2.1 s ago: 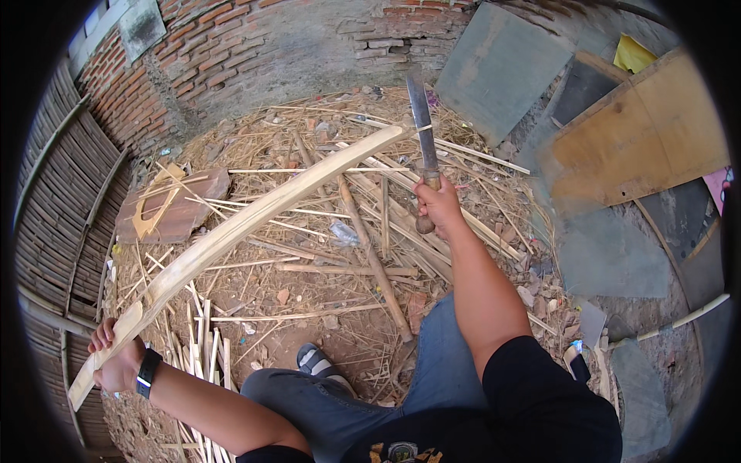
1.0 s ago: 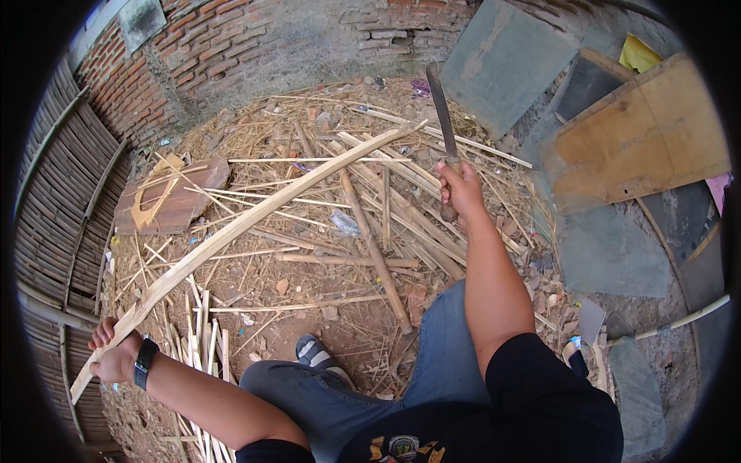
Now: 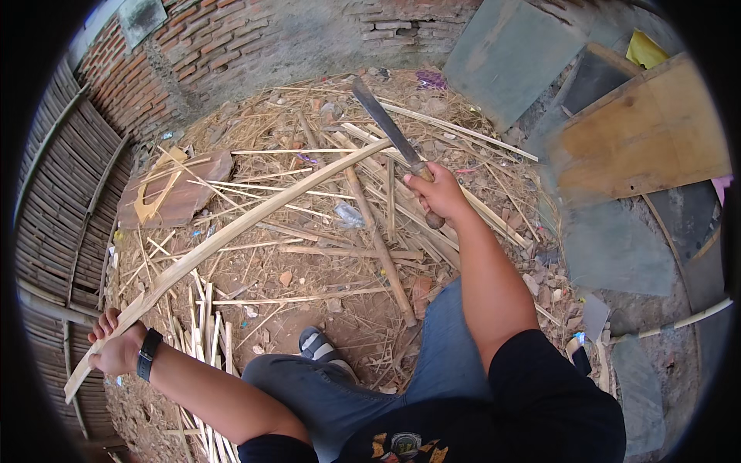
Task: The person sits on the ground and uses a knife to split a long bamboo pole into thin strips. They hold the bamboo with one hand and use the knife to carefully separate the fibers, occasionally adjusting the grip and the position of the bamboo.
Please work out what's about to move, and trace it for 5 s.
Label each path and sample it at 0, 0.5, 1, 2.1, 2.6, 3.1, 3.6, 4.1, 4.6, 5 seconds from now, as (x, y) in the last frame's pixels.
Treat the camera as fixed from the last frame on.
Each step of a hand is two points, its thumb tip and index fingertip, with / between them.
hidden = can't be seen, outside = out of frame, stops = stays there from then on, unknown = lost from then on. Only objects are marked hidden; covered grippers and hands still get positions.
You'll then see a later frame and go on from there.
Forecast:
machete knife with wooden handle: (401, 144) (421, 137) (420, 138) (396, 149) (412, 147) (425, 140) (406, 144) (422, 141) (413, 140) (428, 137)
left hand: (89, 359)/(94, 334) (89, 362)/(93, 339) (87, 361)/(92, 340) (86, 367)/(90, 343) (83, 371)/(84, 346) (80, 374)/(80, 353) (79, 376)/(80, 356) (77, 378)/(79, 359) (78, 387)/(78, 368) (78, 381)/(80, 361)
right hand: (409, 178)/(416, 178) (419, 173)/(426, 175) (419, 174)/(427, 173) (409, 180)/(417, 176) (413, 179)/(420, 176) (415, 174)/(421, 173) (408, 177)/(414, 172) (414, 175)/(421, 171) (412, 174)/(420, 171) (419, 169)/(427, 165)

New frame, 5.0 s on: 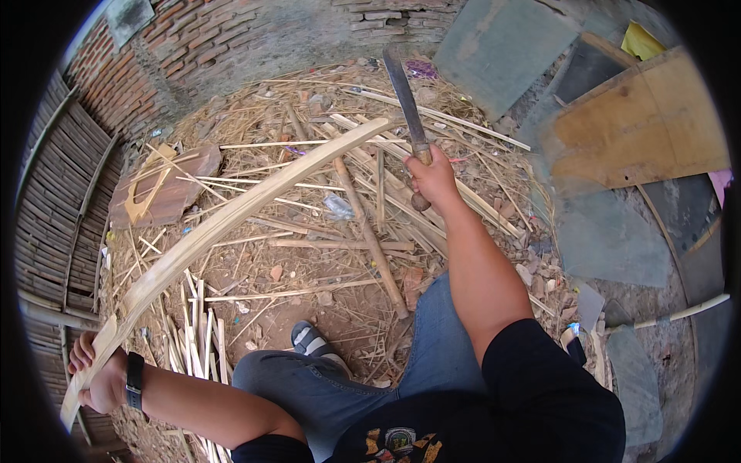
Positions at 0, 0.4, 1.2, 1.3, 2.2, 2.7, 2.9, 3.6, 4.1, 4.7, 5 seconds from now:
long flat bamboo slat: (208, 231) (209, 229) (201, 235) (202, 230) (227, 213) (206, 226) (205, 230) (183, 256) (147, 261) (163, 247) (166, 234)
machete knife with wooden handle: (415, 126) (402, 130) (397, 132) (346, 147) (358, 154) (359, 120) (359, 125) (436, 148) (272, 193) (256, 243) (265, 250)
left hand: (75, 389)/(75, 368) (75, 388)/(76, 371) (77, 391)/(76, 371) (77, 392)/(76, 372) (79, 385)/(78, 368) (76, 384)/(76, 366) (75, 382)/(75, 364) (79, 379)/(78, 347) (100, 289)/(112, 245) (111, 272)/(139, 221) (115, 254)/(152, 206)
right hand: (405, 158)/(414, 154) (400, 161)/(408, 158) (391, 172)/(400, 165) (368, 188)/(379, 170) (375, 183)/(390, 172) (378, 173)/(392, 160) (380, 177)/(392, 162) (421, 172)/(428, 173) (293, 250)/(303, 241) (279, 300)/(294, 289) (290, 307)/(302, 296)

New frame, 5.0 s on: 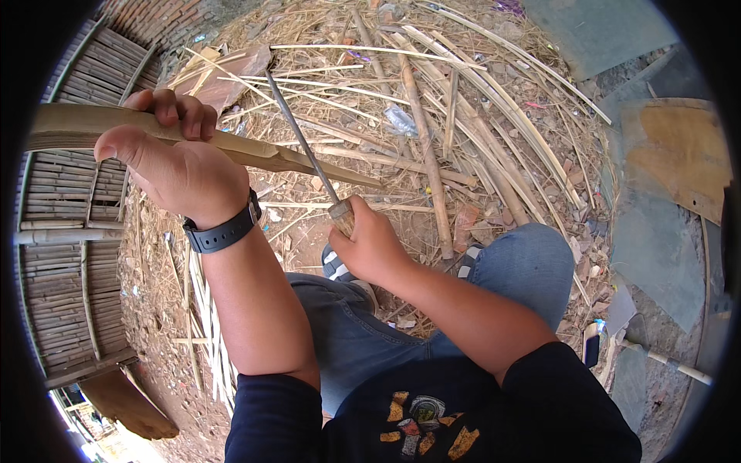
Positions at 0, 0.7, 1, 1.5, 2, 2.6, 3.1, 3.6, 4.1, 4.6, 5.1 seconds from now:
long flat bamboo slat: (168, 132) (162, 183) (172, 159) (161, 174) (153, 216) (150, 209) (163, 180) (168, 191) (169, 197) (178, 195) (180, 198)
machete knife with wooden handle: (310, 156) (261, 180) (276, 166) (278, 167) (282, 185) (292, 184) (307, 175) (318, 182) (340, 190) (335, 192) (290, 195)
left hand: (89, 170)/(155, 97) (87, 211)/(125, 154) (88, 180)/(138, 122) (90, 214)/(143, 143) (96, 269)/(130, 186) (93, 243)/(129, 182) (87, 213)/(132, 152) (84, 228)/(124, 171) (86, 233)/(121, 179) stops
right hand: (331, 230)/(347, 218) (309, 242)/(314, 213) (317, 235)/(325, 207) (323, 238)/(329, 212) (324, 251)/(330, 226) (332, 247)/(338, 221) (341, 236)/(349, 207) (347, 235)/(354, 216) (356, 236)/(363, 219) (349, 242)/(357, 226) (337, 248)/(345, 230)

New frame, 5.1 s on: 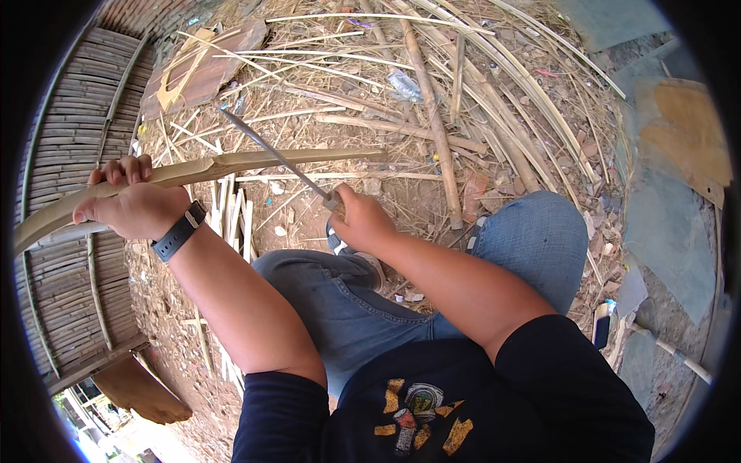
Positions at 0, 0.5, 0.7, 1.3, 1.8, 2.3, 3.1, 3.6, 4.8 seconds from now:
long flat bamboo slat: (166, 176) (169, 183) (170, 183) (168, 182) (167, 175) (160, 170) (167, 165) (113, 171) (89, 242)
machete knife with wooden handle: (287, 164) (287, 169) (358, 163) (384, 172) (318, 159) (342, 150) (292, 158) (287, 134) (454, 25)
left hand: (74, 227)/(104, 169) (80, 230)/(105, 179) (80, 228)/(106, 183) (79, 219)/(106, 180) (73, 224)/(102, 170) (69, 213)/(99, 143) (71, 226)/(101, 152) (77, 227)/(108, 135) unknown
right hand: (339, 218)/(347, 199) (339, 222)/(346, 200) (371, 212)/(380, 195) (382, 214)/(394, 206) (340, 215)/(348, 197) (359, 201)/(366, 186) (337, 210)/(345, 190) (313, 204)/(324, 187) (437, 100)/(444, 95)

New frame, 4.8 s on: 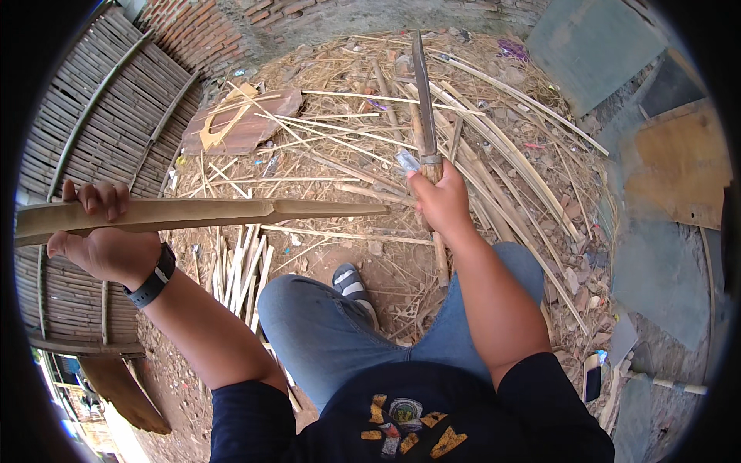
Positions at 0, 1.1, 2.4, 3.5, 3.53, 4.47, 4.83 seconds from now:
long flat bamboo slat: (174, 213) (212, 174) (178, 161) (196, 162) (197, 163) (190, 154) (196, 150)
machete knife with wooden handle: (426, 119) (423, 126) (300, 180) (304, 183) (303, 184) (316, 166) (301, 192)
left hand: (53, 255)/(78, 180) (98, 191)/(143, 128) (88, 158)/(135, 129) (91, 158)/(138, 123) (89, 161)/(135, 127) (89, 148)/(136, 120) (91, 137)/(137, 113)
right hand: (412, 174)/(420, 170) (409, 174)/(417, 174) (325, 224)/(341, 211) (340, 234)/(347, 210) (341, 234)/(348, 208) (343, 214)/(355, 202) (339, 234)/(347, 211)

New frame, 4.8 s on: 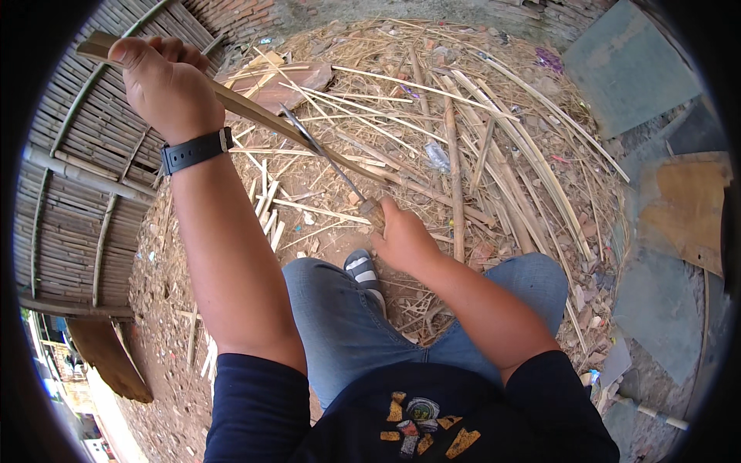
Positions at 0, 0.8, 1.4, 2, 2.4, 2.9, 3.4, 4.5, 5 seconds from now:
long flat bamboo slat: (234, 102) (231, 114) (238, 113) (248, 105) (243, 113) (244, 109) (250, 105) (252, 108) (257, 103)
machete knife with wooden handle: (337, 170) (343, 166) (339, 166) (344, 164) (363, 129) (344, 164) (436, 124) (345, 162) (361, 141)
left hand: (102, 66)/(164, 49) (93, 88)/(155, 62) (94, 80)/(161, 58) (102, 65)/(180, 42) (98, 77)/(167, 65) (108, 59)/(164, 58) (111, 50)/(181, 41) (117, 51)/(174, 53) (121, 43)/(178, 47)
right hand: (373, 222)/(384, 198) (379, 222)/(387, 202) (376, 227)/(383, 201) (381, 217)/(390, 198) (383, 200)/(394, 179) (374, 222)/(383, 199) (398, 187)/(411, 173) (372, 220)/(384, 195) (375, 199)/(385, 192)

